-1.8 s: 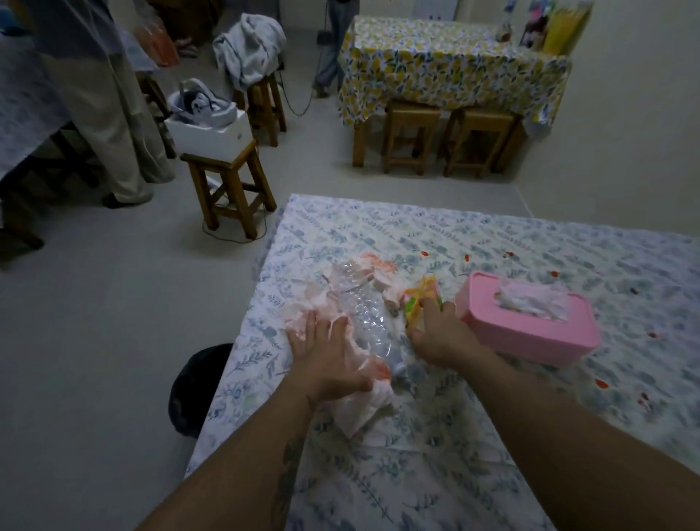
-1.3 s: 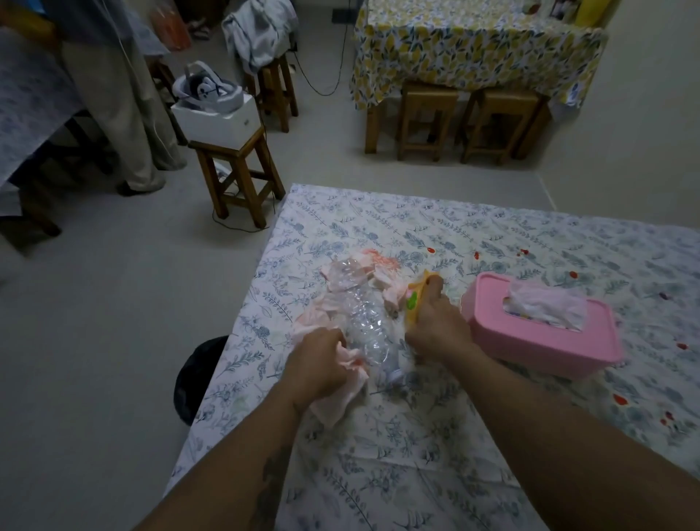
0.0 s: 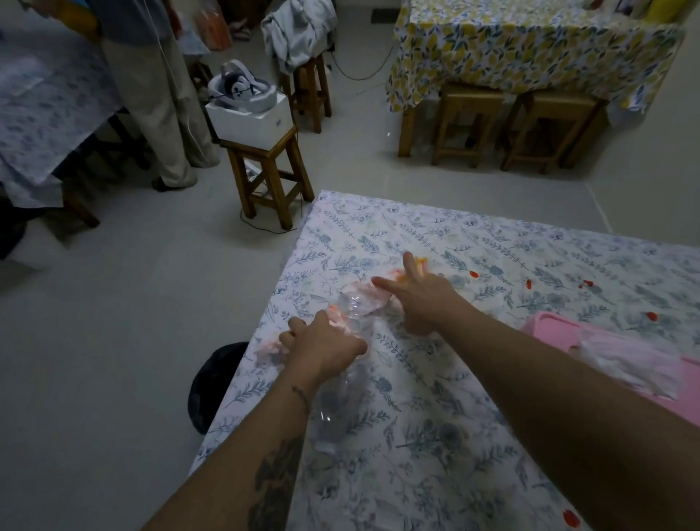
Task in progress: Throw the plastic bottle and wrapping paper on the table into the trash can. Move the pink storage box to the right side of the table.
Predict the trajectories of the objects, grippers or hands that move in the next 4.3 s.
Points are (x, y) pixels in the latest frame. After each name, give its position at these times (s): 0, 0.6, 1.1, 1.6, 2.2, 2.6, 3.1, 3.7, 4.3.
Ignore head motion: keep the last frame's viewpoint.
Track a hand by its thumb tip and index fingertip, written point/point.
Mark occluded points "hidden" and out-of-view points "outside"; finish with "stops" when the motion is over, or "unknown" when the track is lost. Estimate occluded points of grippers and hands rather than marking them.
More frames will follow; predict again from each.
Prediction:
clear plastic bottle: (341, 378) (324, 338) (225, 336) (181, 355) (234, 410) (234, 410) (234, 410) hidden hidden
large crumpled stained tissue: (331, 320) (293, 300) (178, 305) (152, 335) (223, 384) (228, 391) (228, 391) hidden hidden
small crumpled stained tissue: (374, 292) (372, 302) (283, 292) (184, 315) (224, 358) (224, 358) hidden hidden hidden
yellow and white wrapper: (421, 266) (424, 349) (347, 342) (244, 369) (257, 389) (256, 384) (256, 384) hidden hidden
left hand: (361, 344)/(326, 317) (340, 315)/(322, 305) (217, 313)/(223, 301) (159, 322)/(165, 327) (211, 365)/(212, 374) (187, 357)/(185, 356) (173, 347)/(185, 336) (381, 433)/(397, 422) (593, 412)/(537, 353)
right hand: (409, 318)/(377, 273) (401, 310)/(392, 292) (303, 300)/(302, 289) (190, 323)/(193, 316) (230, 366)/(236, 360) (218, 355)/(225, 344) (213, 369)/(213, 339) (568, 503)/(548, 428) outside

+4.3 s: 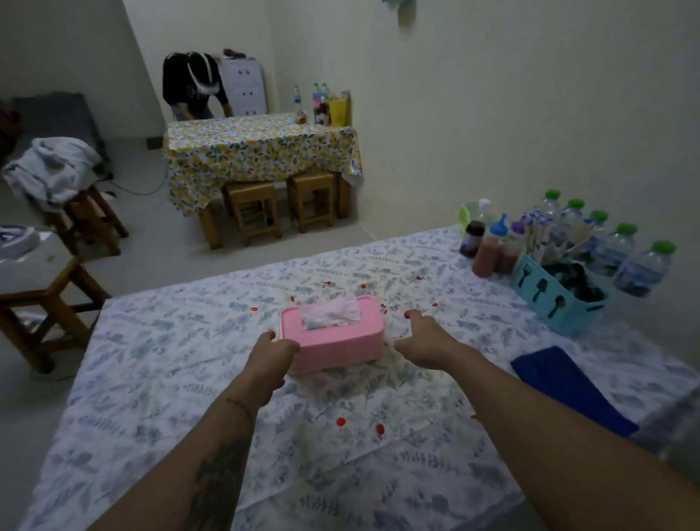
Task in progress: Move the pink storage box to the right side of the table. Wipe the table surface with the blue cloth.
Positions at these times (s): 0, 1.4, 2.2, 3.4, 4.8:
pink tissue storage box: (331, 333) (494, 296) stops
blue cloth: (571, 389) (571, 389) (577, 389) (453, 394) (336, 402)
left hand: (296, 344)/(273, 332) (471, 274)/(455, 264) (353, 359)/(351, 345) (245, 456)/(227, 425) (234, 400)/(222, 386)
right hand: (386, 341)/(404, 310) (530, 312)/(541, 304) (557, 400)/(559, 368) (431, 392)/(440, 365) (315, 436)/(301, 402)

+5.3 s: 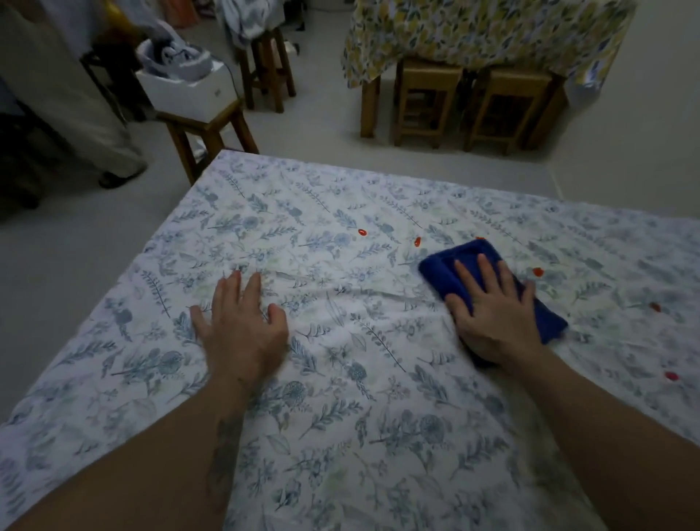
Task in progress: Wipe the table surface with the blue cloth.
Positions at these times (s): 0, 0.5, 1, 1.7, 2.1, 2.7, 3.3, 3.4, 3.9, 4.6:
blue cloth: (490, 298) (410, 320) (434, 240) (140, 458) (180, 337) (109, 492) (264, 306) (266, 308) (204, 275) (256, 225)
left hand: (271, 302)/(253, 269) (270, 302)/(253, 268) (273, 305)/(253, 271) outside/(4, 420) (5, 465)/(2, 422) (5, 468)/(21, 421) (7, 452)/(31, 422) (27, 408)/(50, 379) (126, 270)/(129, 263) (147, 283)/(132, 264)
right hand: (451, 292)/(461, 260) (374, 345)/(368, 303) (400, 239)/(408, 213) (107, 519)/(103, 459) (153, 346)/(164, 304) outside/(90, 464) (243, 307)/(266, 271) (247, 311)/(268, 272) (181, 302)/(169, 268) (245, 249)/(232, 222)

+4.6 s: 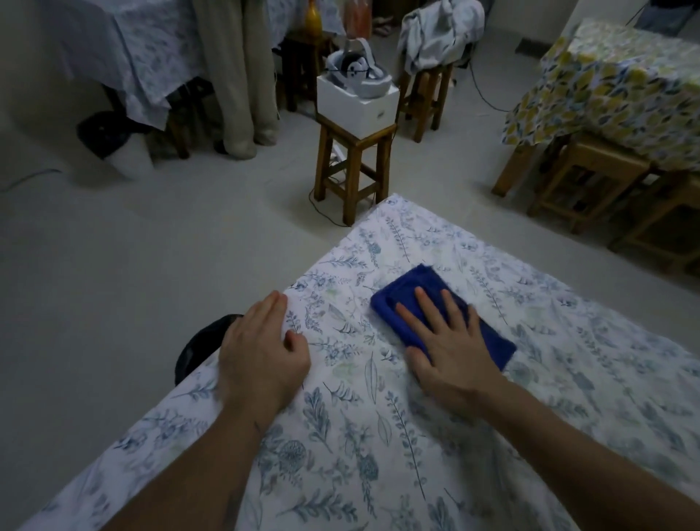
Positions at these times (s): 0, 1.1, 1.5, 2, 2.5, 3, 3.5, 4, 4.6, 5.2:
blue cloth: (441, 326) (411, 341) (599, 420) outside outside outside (688, 380) outside outside outside
left hand: (292, 334)/(280, 298) (291, 328)/(282, 294) (289, 335)/(284, 324) (477, 362)/(461, 320) (489, 360)/(464, 318) (496, 357)/(466, 318) (499, 357)/(466, 319) (505, 361)/(474, 325) (639, 463)/(583, 394) (624, 470)/(581, 407)
right hand: (408, 341)/(399, 296) (373, 347)/(375, 304) (554, 403)/(571, 368) outside/(500, 469) (691, 426)/outside (666, 424)/(672, 380) (654, 355)/(659, 326) outside outside outside

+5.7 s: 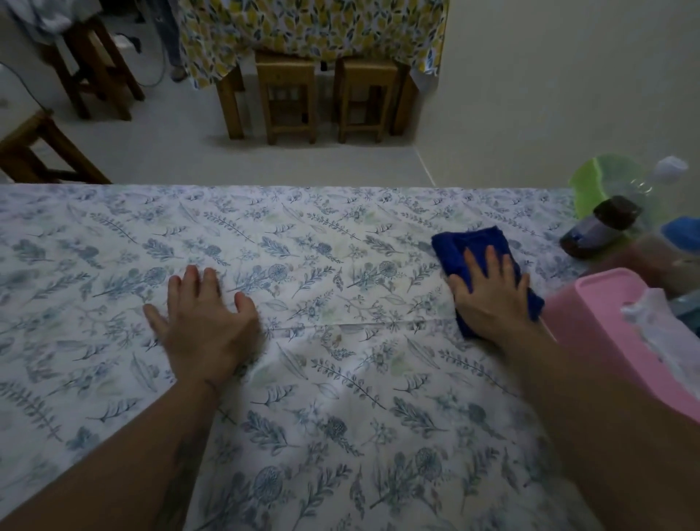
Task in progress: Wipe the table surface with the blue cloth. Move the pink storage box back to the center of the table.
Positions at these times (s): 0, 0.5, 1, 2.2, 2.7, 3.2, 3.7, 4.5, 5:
blue cloth: (485, 279) (332, 298) (439, 232) (490, 362) (478, 376) (525, 418) (467, 442) (493, 472) outside
left hand: (239, 295)/(211, 272) (239, 292)/(207, 268) (240, 293)/(209, 270) (295, 293)/(281, 259) (306, 294)/(289, 264) (303, 294)/(297, 287) (432, 504)/(401, 422) (442, 516)/(415, 445) outside/(474, 483)
right hand: (454, 276)/(472, 250) (301, 308)/(298, 269) (411, 227)/(421, 203) (452, 356)/(477, 321) (441, 378)/(457, 332) (508, 437)/(527, 388) (476, 514)/(477, 445) outside/(527, 501) outside

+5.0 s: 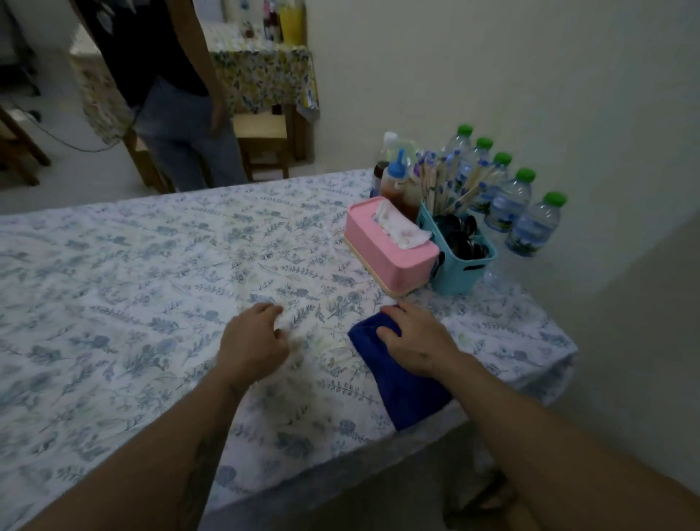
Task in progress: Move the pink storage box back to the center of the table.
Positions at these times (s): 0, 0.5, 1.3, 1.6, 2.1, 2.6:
pink tissue storage box: (390, 245) (390, 245) (380, 238) (281, 209) (162, 239) (159, 254)
left hand: (281, 329)/(280, 306) (317, 232)/(318, 216) (345, 200)/(334, 202) (217, 188)/(221, 197) (73, 239)/(98, 250) (74, 259)/(100, 261)
right hand: (381, 326)/(385, 305) (401, 269)/(413, 261) (396, 260)/(415, 259) (318, 220)/(331, 212) (213, 237)/(220, 218) (209, 249)/(220, 230)

